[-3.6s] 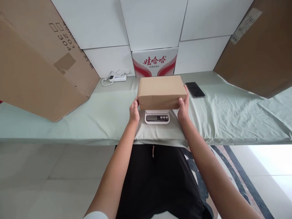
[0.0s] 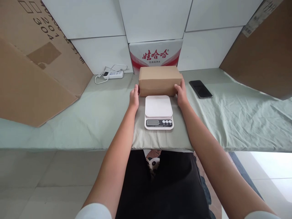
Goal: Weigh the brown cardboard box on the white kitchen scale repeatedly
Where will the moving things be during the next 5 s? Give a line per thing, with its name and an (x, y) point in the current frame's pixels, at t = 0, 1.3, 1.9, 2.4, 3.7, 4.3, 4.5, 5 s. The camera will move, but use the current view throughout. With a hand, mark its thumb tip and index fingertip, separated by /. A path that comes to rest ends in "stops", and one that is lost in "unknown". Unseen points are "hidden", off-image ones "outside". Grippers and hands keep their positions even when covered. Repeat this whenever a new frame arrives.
small brown cardboard box: (160, 81) (164, 93) (165, 89) (160, 75) (159, 81) (159, 81) (159, 81) (159, 77)
right hand: (174, 84)/(175, 74) (184, 104)/(191, 91) (189, 98)/(192, 81) (175, 82)/(181, 68) (173, 85)/(178, 74) (171, 87)/(174, 77) (171, 87)/(174, 78) (172, 86)/(174, 74)

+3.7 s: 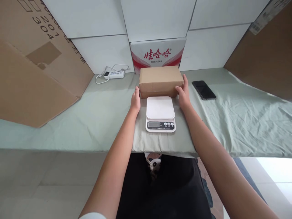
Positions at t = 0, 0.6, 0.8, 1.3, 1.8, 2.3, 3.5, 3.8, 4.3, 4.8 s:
small brown cardboard box: (161, 82) (161, 81) (161, 82) (161, 77) (167, 91) (165, 95) (160, 75) (161, 80) stops
left hand: (136, 86)/(142, 86) (137, 84)/(145, 86) (137, 84)/(145, 86) (138, 85)/(143, 84) (138, 109)/(145, 103) (136, 110)/(144, 104) (137, 84)/(141, 85) (137, 85)/(143, 87) (140, 85)/(143, 88) (144, 86)/(143, 88)
right hand: (175, 86)/(180, 74) (174, 88)/(177, 78) (174, 88)/(176, 78) (174, 87)/(177, 74) (186, 108)/(192, 88) (190, 106)/(191, 91) (178, 84)/(181, 72) (177, 84)/(180, 75) stops

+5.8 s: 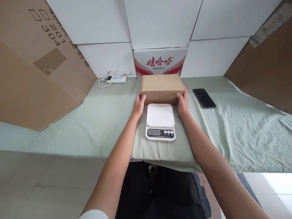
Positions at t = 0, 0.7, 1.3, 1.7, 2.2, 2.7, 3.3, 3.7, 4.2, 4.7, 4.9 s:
small brown cardboard box: (162, 89) (162, 89) (163, 88) (165, 88) (165, 102) (165, 101) (165, 101) (165, 101) (166, 101) (169, 79) (165, 73)
left hand: (145, 94)/(144, 94) (145, 93)/(144, 92) (147, 94)/(146, 91) (140, 103)/(140, 95) (138, 113)/(141, 107) (136, 113)/(140, 106) (124, 109)/(129, 103) (123, 109)/(129, 103) (133, 109)/(140, 104) (129, 91)/(139, 87) (130, 83)/(141, 82)
right hand: (177, 94)/(177, 86) (175, 94)/(177, 87) (174, 95)/(178, 85) (182, 104)/(194, 83) (185, 112)/(192, 94) (189, 112)/(192, 96) (207, 105)/(197, 101) (199, 103)/(195, 110) (195, 105)/(196, 115) (207, 82)/(193, 88) (200, 76)/(189, 78)

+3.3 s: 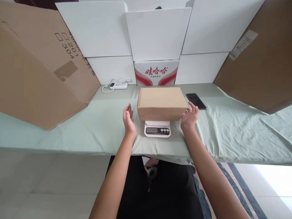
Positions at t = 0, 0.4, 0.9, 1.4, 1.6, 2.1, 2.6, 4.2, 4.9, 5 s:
small brown cardboard box: (162, 103) (162, 103) (162, 104) (163, 85) (160, 80) (159, 92) (159, 93) (159, 93) (162, 102) (162, 103)
left hand: (126, 109)/(130, 105) (125, 109)/(130, 105) (133, 109)/(139, 106) (131, 94)/(139, 91) (131, 88)/(140, 88) (138, 94)/(144, 95) (138, 94)/(144, 97) (137, 93)/(144, 95) (134, 114)/(140, 109) (134, 114)/(140, 108)
right hand: (197, 106)/(188, 103) (190, 104)/(187, 111) (186, 105)/(188, 115) (192, 86)/(183, 92) (187, 82)/(180, 84) (180, 93)/(173, 96) (177, 92)/(172, 95) (174, 95)/(172, 91) (180, 113)/(184, 99) (180, 112)/(183, 99)

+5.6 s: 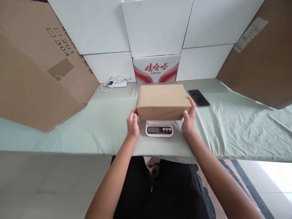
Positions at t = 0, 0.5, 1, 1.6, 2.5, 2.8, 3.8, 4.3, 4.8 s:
small brown cardboard box: (163, 102) (163, 102) (163, 102) (163, 102) (161, 85) (160, 89) stops
left hand: (134, 113)/(140, 107) (124, 110)/(131, 103) (123, 110)/(130, 103) (130, 109)/(135, 106) (139, 89)/(142, 90) (141, 92)/(144, 92) (141, 92)/(144, 94) (137, 93)/(140, 92) unknown
right hand: (185, 110)/(187, 97) (194, 106)/(194, 99) (198, 104)/(195, 101) (195, 103)/(189, 100) (170, 91)/(176, 80) (169, 94)/(173, 86) stops

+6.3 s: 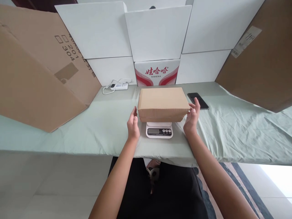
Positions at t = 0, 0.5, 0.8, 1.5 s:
left hand: (135, 115)/(136, 106) (132, 111)/(134, 105) stops
right hand: (192, 109)/(193, 99) (197, 103)/(190, 103) unknown

